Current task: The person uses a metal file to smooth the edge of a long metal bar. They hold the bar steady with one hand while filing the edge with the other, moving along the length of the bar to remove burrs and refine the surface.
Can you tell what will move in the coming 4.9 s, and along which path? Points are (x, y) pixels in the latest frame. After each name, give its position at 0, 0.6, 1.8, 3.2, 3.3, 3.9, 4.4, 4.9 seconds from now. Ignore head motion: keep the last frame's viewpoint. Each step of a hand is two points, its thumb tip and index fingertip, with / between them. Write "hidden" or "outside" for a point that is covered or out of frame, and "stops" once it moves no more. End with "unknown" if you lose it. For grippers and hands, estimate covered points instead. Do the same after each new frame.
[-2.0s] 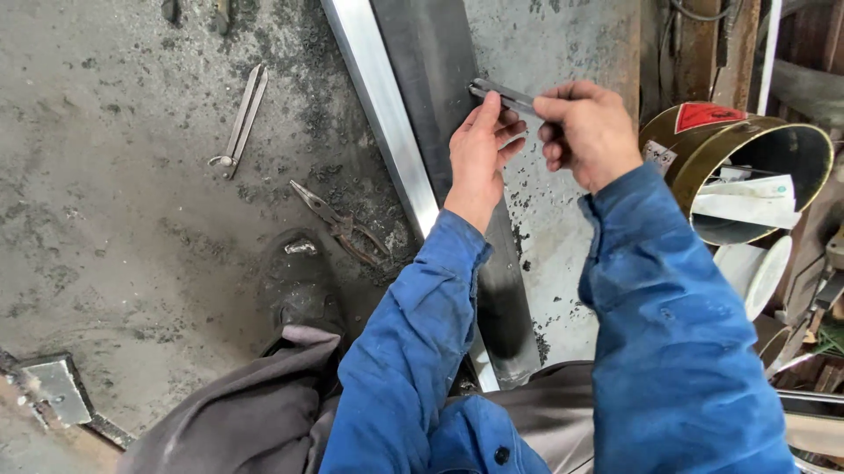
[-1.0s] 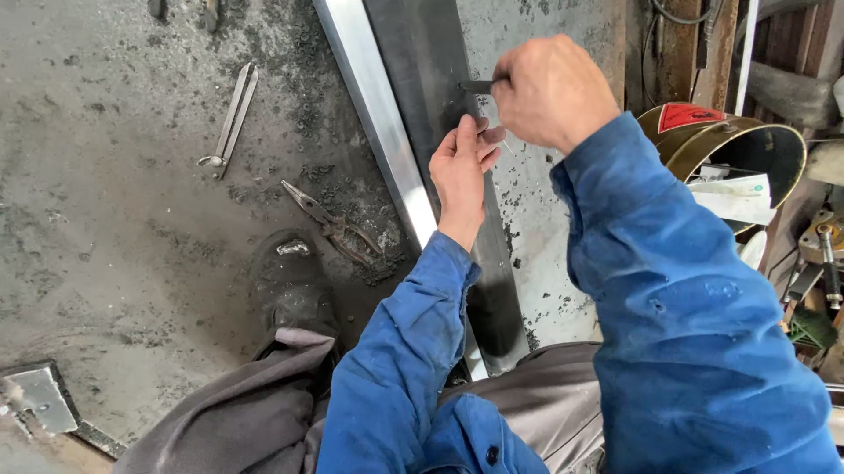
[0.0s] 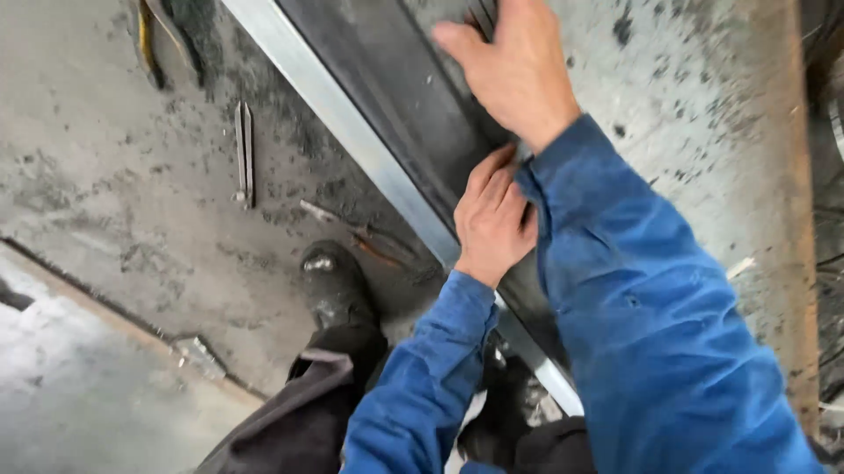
dark slim metal hand tool (file or dividers): (483, 18) (443, 68) outside outside outside outside outside outside
left hand: (536, 192)/(534, 176) (385, 295)/(391, 269) outside outside outside outside outside outside
right hand: (453, 37)/outside (447, 117)/(471, 100) outside outside outside outside outside outside

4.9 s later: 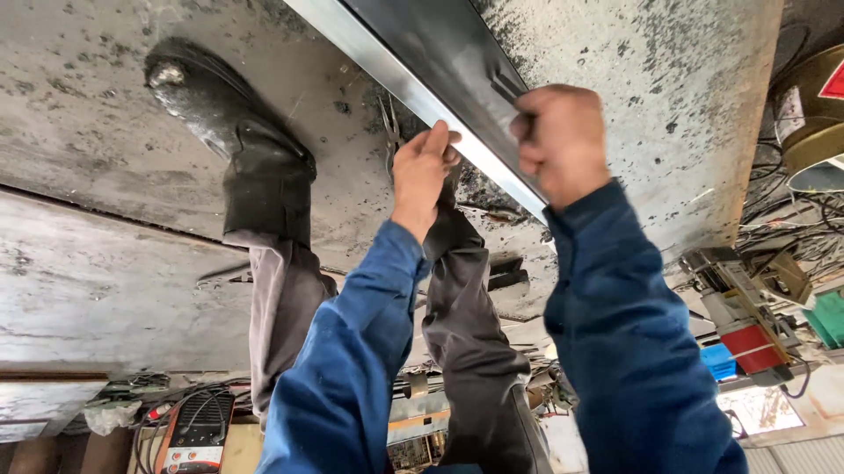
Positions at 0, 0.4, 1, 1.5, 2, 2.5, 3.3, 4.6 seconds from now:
dark slim metal hand tool (file or dividers): (512, 97) (514, 138) outside outside outside outside outside outside
left hand: (441, 124)/(456, 137) (391, 142)/(402, 145) outside outside outside outside outside outside
right hand: (527, 109)/(519, 107) (526, 161)/(527, 153) outside outside outside outside outside outside

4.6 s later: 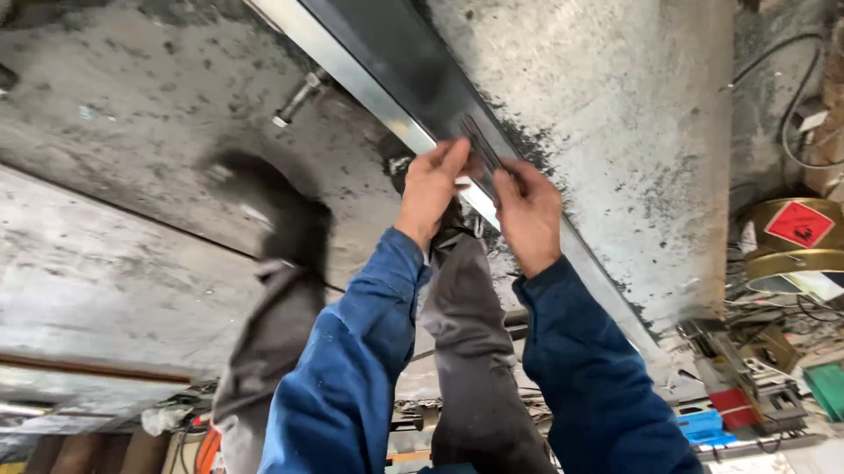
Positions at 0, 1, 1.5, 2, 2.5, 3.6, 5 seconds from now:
dark slim metal hand tool (file or dividers): (488, 155) (392, 12) (390, 8) outside outside outside outside
left hand: (461, 143)/(467, 143) (370, 7)/outside (372, 5)/outside (370, 7)/outside (364, 17)/(390, 14) (259, 81)/(285, 85) outside
right hand: (500, 172)/(499, 164) (393, 37)/(389, 17) (392, 34)/(390, 15) (386, 26)/outside outside outside outside

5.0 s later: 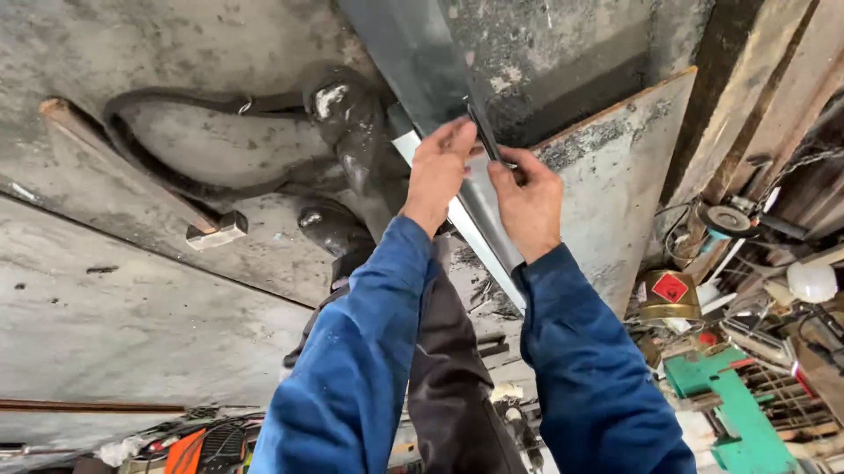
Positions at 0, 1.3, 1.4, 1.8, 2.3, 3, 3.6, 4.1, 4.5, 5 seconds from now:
dark slim metal hand tool (file or dividers): (488, 140) (476, 121) (477, 118) (478, 141) (463, 142) (442, 68) outside outside outside outside
left hand: (473, 130)/(469, 125) (466, 131)/(461, 126) (465, 127)/(462, 125) (469, 118)/(472, 130) (455, 117)/(457, 128) (413, 46)/(417, 56) outside outside outside outside
right hand: (492, 167)/(494, 152) (502, 139)/(485, 118) (496, 141)/(490, 125) (487, 151)/(487, 147) (456, 163)/(462, 144) (458, 93)/(455, 70) outside outside outside outside

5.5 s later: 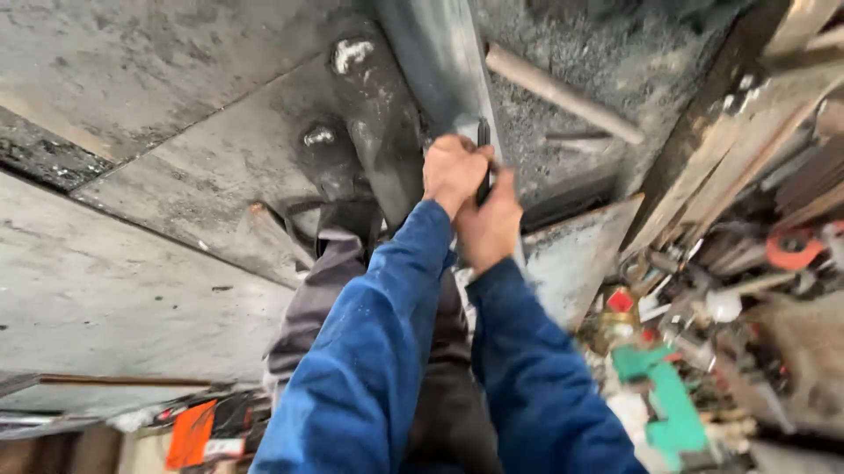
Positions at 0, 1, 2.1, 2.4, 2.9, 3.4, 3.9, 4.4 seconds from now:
dark slim metal hand tool (file or dividers): (484, 158) outside outside outside outside outside outside outside
left hand: (485, 149)/(479, 152) outside outside outside outside outside outside outside
right hand: (477, 176)/(493, 162) outside outside outside outside outside outside outside

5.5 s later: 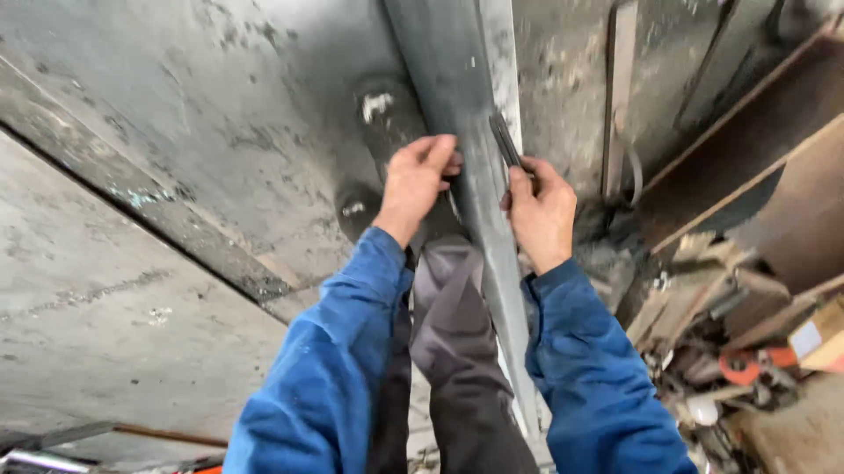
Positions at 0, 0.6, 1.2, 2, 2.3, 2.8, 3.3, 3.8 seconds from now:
dark slim metal hand tool (file or dividers): (509, 149) (491, 99) (495, 96) (495, 97) (491, 117) (453, 111) (491, 95) (471, 117)
left hand: (448, 140)/(451, 141) (475, 91)/(470, 85) (479, 87)/(474, 82) (479, 82)/(483, 94) (480, 89)/(482, 102) (443, 87)/(447, 102) (442, 114)/(446, 125) (459, 99)/(452, 103)
right hand: (518, 170)/(513, 169) (501, 119)/(497, 112) (505, 112)/(501, 105) (501, 100)/(501, 104) (483, 133)/(505, 94) (467, 110)/(470, 105) (508, 99)/(490, 100) (486, 123)/(479, 125)

